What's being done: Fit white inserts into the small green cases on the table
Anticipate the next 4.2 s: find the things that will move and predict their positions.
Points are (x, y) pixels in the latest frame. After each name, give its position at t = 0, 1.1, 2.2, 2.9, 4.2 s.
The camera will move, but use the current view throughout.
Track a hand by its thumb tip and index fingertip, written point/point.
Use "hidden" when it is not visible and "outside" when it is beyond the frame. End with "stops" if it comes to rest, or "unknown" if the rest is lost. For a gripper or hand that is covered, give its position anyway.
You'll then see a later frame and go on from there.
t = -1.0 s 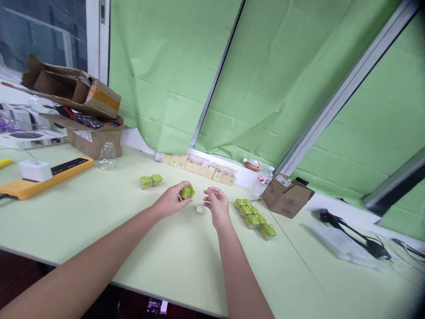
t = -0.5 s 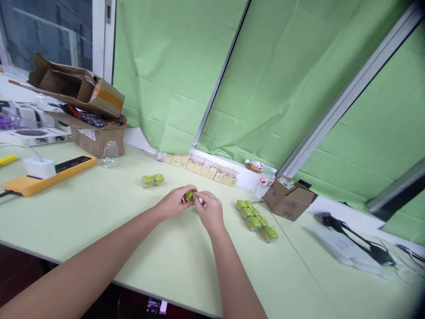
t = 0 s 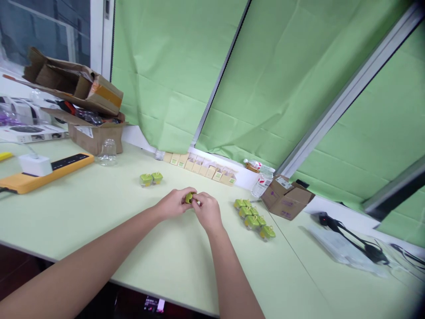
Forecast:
small green case: (189, 198) (192, 195) (194, 197) (194, 197) (197, 192)
left hand: (191, 205)/(197, 196) (190, 203)/(196, 194) (186, 196)/(188, 198) (186, 195)/(188, 197) (194, 196)/(194, 191)
right hand: (195, 200)/(189, 199) (197, 198)/(190, 196) (195, 196)/(195, 194) stops

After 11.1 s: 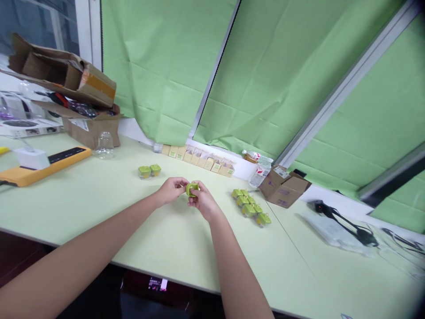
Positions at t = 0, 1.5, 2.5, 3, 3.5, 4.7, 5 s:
small green case: (192, 190) (186, 180) (187, 181) (186, 182) (184, 180) (185, 179) (188, 181)
white insert: hidden (200, 183) (194, 183) (192, 183) (189, 181) (190, 180) (193, 182)
left hand: (190, 189)/(191, 187) (186, 178)/(184, 180) stops
right hand: (190, 191)/(192, 187) (194, 185)/(197, 179) (192, 185)/(197, 180) (189, 187)/(194, 180) (188, 186)/(193, 178) (189, 187)/(192, 175) (191, 181)/(197, 173)

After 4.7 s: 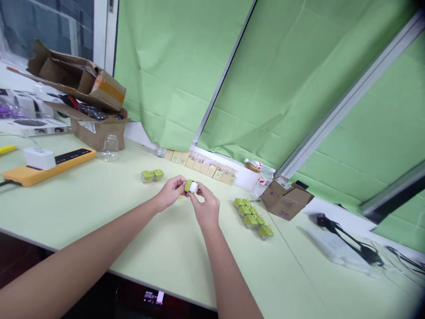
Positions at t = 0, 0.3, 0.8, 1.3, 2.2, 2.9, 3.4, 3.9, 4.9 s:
small green case: (189, 186) (191, 188) (194, 195) (194, 200) (199, 193) (190, 200) (189, 196) (166, 183) (160, 179)
small green case: (250, 221) (250, 221) (250, 221) (250, 221) (250, 221) (250, 221) (250, 221) (250, 221) (240, 217)
left hand: (192, 185)/(188, 186) (191, 185)/(189, 188) (193, 189)/(193, 192) (194, 194)/(195, 197) (192, 211)/(195, 196) (193, 210)/(196, 194) (192, 203)/(194, 194) (167, 185)/(167, 180) (187, 205)/(190, 202)
right hand: (193, 194)/(196, 183) (195, 189)/(200, 181) (194, 194)/(194, 189) (194, 198)/(195, 194) (205, 188)/(205, 191) (194, 192)/(194, 195) (191, 194)/(194, 193) (193, 196)/(194, 196) (242, 215)/(241, 211)

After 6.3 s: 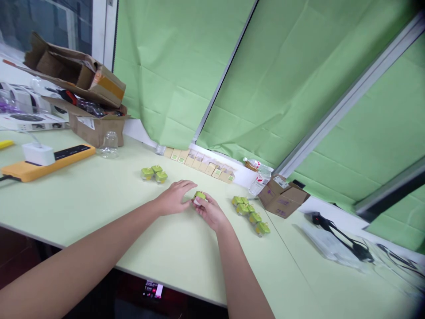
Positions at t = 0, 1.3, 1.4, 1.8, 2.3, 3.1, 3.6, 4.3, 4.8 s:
small green case: (199, 198) (192, 198) (191, 199) (192, 203) (193, 196) (187, 192) (191, 194) stops
left hand: (190, 199)/(198, 187) (191, 203)/(205, 195) (191, 203)/(205, 195) (191, 207)/(206, 198) (190, 205)/(201, 196) (193, 193)/(193, 191) (192, 194)/(195, 184) (194, 190)/(193, 189) (195, 195)/(197, 190)
right hand: (196, 198)/(198, 195) (194, 198)/(193, 195) (195, 198)/(193, 196) (195, 203)/(193, 199) (197, 206)/(192, 198) (201, 208)/(201, 200) (198, 194)/(194, 194) stops

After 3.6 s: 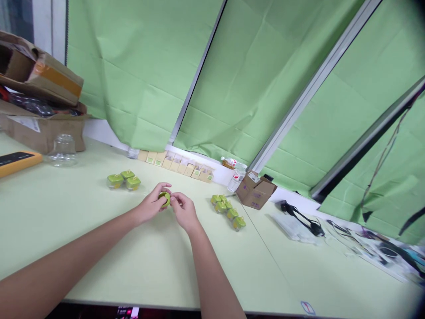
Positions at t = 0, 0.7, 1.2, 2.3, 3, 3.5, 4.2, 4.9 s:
small green case: (165, 198) (170, 195) (167, 197) (178, 195) (178, 197) (167, 213) stops
left hand: (167, 199)/(171, 188) (169, 194)/(169, 193) (170, 199)/(172, 194) (168, 188)/(166, 191) (166, 186)/(162, 187) (164, 184)/(164, 186) (173, 194)/(174, 194) (172, 197)/(172, 196)
right hand: (173, 197)/(170, 198) (175, 195)/(176, 195) (173, 197)/(173, 196) (175, 197)/(179, 188) (171, 200)/(183, 196) (159, 220)/(168, 217) (170, 197)/(172, 198) (169, 199)/(171, 197)

